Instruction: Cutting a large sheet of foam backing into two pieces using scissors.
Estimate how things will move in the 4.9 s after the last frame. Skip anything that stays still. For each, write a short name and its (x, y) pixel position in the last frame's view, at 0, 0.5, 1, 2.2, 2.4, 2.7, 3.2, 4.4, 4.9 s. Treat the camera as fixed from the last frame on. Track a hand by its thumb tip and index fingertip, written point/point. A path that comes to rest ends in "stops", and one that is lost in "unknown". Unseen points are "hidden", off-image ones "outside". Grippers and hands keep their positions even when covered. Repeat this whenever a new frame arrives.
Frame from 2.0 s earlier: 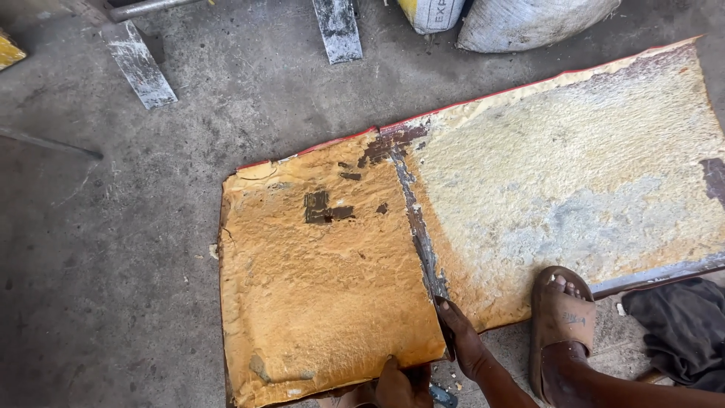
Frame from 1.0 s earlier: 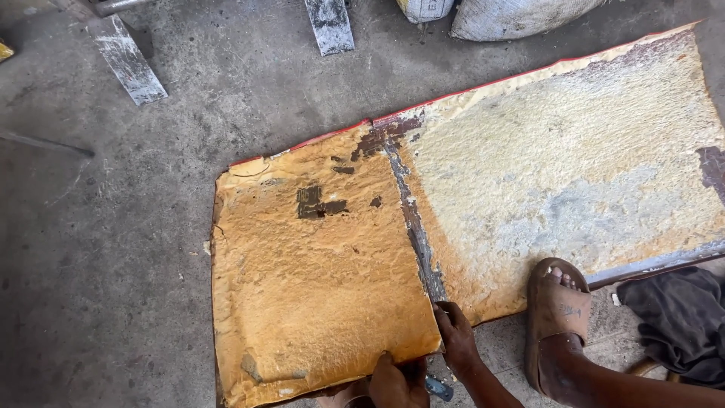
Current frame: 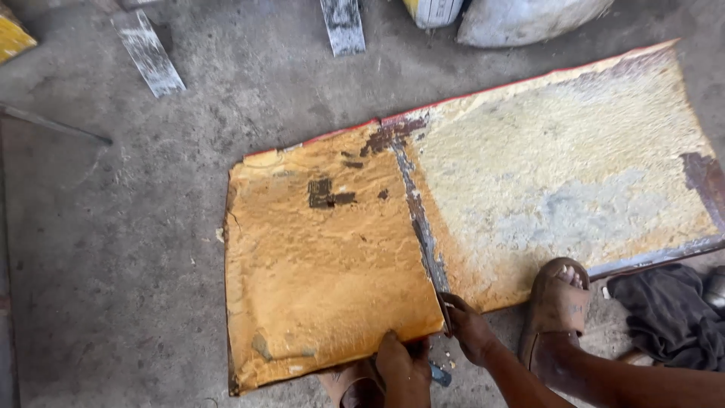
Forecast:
red metal sheet with yellow foam backing: (464, 212) (460, 216) (466, 221) (472, 224) (481, 240) (514, 219) (561, 209) (578, 203) (568, 212)
tin snips with dark red handles: (441, 304) (450, 307) (455, 314) (477, 358) (551, 345) (707, 328) outside outside outside
left hand: (390, 334)/(399, 328) (396, 332)/(405, 327) (396, 331)/(403, 325) (396, 335)/(404, 333) (394, 337)/(402, 333) (361, 229)/(387, 229) (387, 161)/(434, 181) (390, 153)/(440, 190) (397, 159)/(441, 192)
right hand: (446, 313)/(436, 299) (450, 311)/(438, 297) (456, 309)/(447, 311) (489, 351)/(492, 360) (599, 380)/(594, 369) outside outside outside outside

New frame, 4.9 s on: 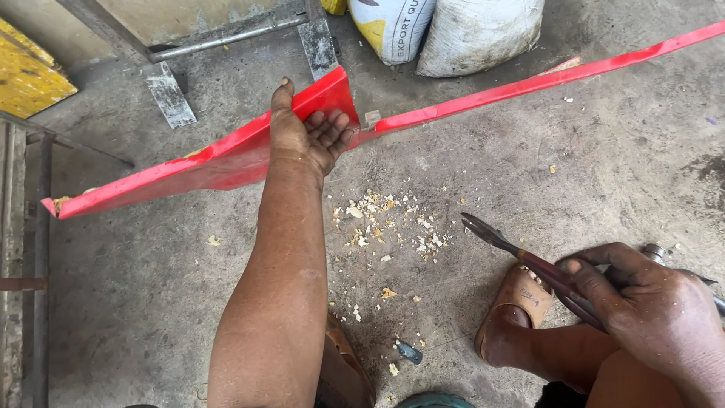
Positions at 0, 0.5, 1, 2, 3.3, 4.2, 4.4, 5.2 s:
red metal sheet with yellow foam backing: (404, 119) (409, 129) (392, 163) (388, 160) (394, 166) (392, 170) stops
tin snips with dark red handles: (530, 262) (526, 260) (475, 218) (367, 224) (369, 226) (373, 239) (376, 238) (362, 214)
left hand: (278, 83)/(315, 109) (292, 101)/(328, 121) (335, 251)/(345, 248) (338, 259)/(350, 257) (339, 270)/(353, 268) (337, 272)/(350, 271) (335, 271)/(349, 268) (337, 280)/(353, 278)
right hand: (579, 275)/(584, 269) (580, 272)/(580, 271) (543, 215)/(537, 223) (386, 225)/(385, 228) (382, 230)/(381, 243) (392, 246)/(379, 250) (387, 251)/(383, 252) (372, 239)/(363, 223)

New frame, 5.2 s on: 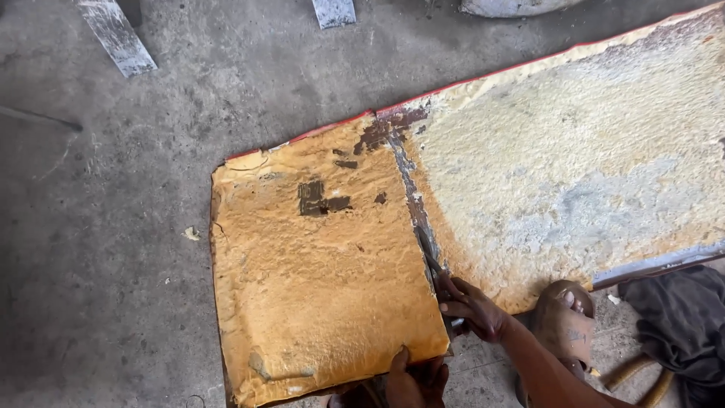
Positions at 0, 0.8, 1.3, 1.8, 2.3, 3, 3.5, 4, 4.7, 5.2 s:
tin snips with dark red handles: (436, 275) (441, 289) (444, 289) (443, 293) (445, 286) (439, 286) (443, 303) (444, 287) (441, 277) (441, 274)
left hand: (400, 352)/(418, 346) (402, 347)/(419, 345) (456, 377)/(448, 356) (480, 347)/(455, 348) (432, 353)/(435, 346) (396, 346)/(408, 343) unknown
right hand: (452, 314)/(438, 289) (441, 318)/(442, 301) (441, 321)/(442, 303) (445, 323)/(444, 306) (470, 289)/(443, 298) (456, 290)/(445, 304) (444, 311)/(444, 317) (474, 296)/(450, 306) (459, 306)/(463, 304) (451, 305)/(461, 313)

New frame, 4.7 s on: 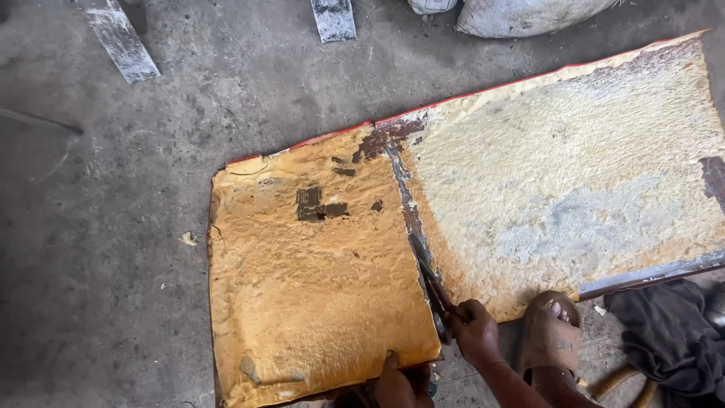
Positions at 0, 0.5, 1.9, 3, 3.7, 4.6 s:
left hand: (388, 356)/(403, 353) (391, 351)/(399, 347) (392, 361)/(397, 358) (390, 359)/(398, 357) (390, 363)/(396, 359) (395, 368)/(397, 369)
right hand: (451, 317)/(455, 315) (444, 317)/(454, 325) (463, 327)/(441, 308) (446, 325)/(434, 308) (445, 326)/(445, 309) (439, 308)/(432, 307)

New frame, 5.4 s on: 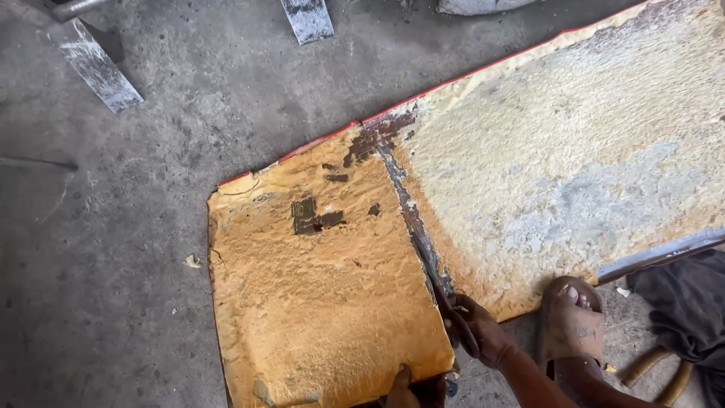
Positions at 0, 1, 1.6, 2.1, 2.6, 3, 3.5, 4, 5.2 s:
left hand: (399, 369)/(421, 364) (408, 361)/(415, 352) (462, 353)/(449, 350) (464, 352)/(453, 346) (466, 348)/(453, 350) (397, 363)/(404, 352) (401, 363)/(398, 357) (402, 365)/(409, 362) (402, 371)/(395, 362)
right hand: (449, 327)/(446, 308) (444, 311)/(441, 302) (445, 317)/(443, 320) (442, 318)/(441, 321) (458, 297)/(439, 316) (450, 298)/(443, 309) (440, 306)/(435, 309) (442, 299)/(444, 310) (431, 315)/(430, 293)

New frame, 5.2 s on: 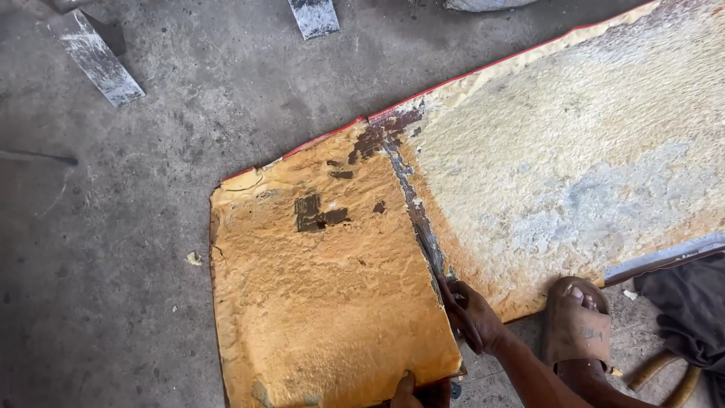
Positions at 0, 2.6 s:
right hand: (437, 312)/(437, 290) (461, 308)/(446, 297)

